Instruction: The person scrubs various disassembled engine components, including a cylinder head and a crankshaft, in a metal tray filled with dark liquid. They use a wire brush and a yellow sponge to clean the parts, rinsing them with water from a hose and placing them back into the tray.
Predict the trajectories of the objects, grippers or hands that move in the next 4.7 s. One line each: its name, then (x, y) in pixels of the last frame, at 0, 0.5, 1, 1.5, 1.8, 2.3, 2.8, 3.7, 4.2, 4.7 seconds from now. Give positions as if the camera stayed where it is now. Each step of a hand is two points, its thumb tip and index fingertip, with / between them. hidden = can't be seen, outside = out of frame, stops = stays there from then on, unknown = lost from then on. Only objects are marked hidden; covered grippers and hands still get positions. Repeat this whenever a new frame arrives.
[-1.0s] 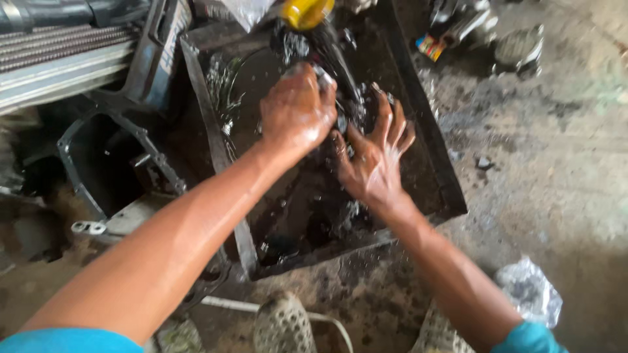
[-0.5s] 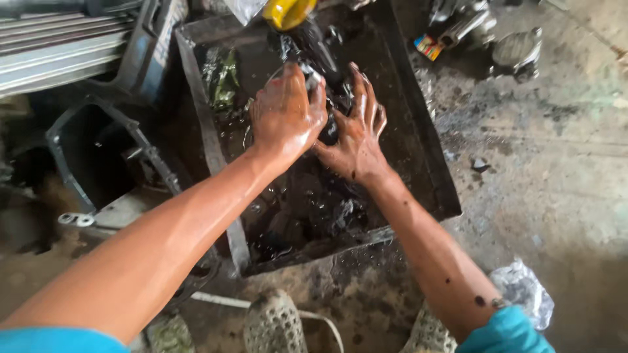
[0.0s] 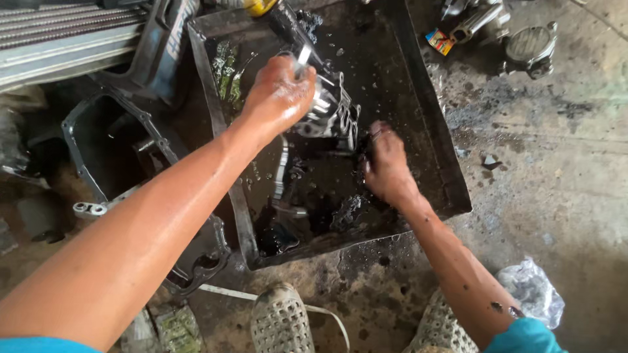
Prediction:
metal engine housing with pipe and yellow-capped neck: (316, 98) (308, 81) (307, 84) (327, 88) (327, 93) (330, 95) (322, 93) (298, 66) (304, 69) (301, 90)
dark steel wool scrubber: (365, 152) (338, 101) (343, 114) (367, 136) (395, 129) (377, 118) (418, 102) hidden hidden hidden
left hand: (311, 73)/(298, 87) (329, 85)/(319, 79) (330, 88)/(319, 80) (331, 99)/(338, 76) (351, 93)/(339, 92) (362, 98)/(347, 97) (347, 86)/(333, 90) (304, 42)/(286, 48) (315, 58)/(297, 58) (297, 88)/(275, 40)
right hand: (370, 159)/(375, 131) (335, 104)/(342, 87) (340, 107)/(343, 99) (372, 156)/(369, 139) (392, 136)/(395, 125) (372, 129)/(380, 115) (404, 105)/(406, 101) (330, 91)/(332, 57) (350, 126)/(347, 96) (352, 144)/(348, 119)

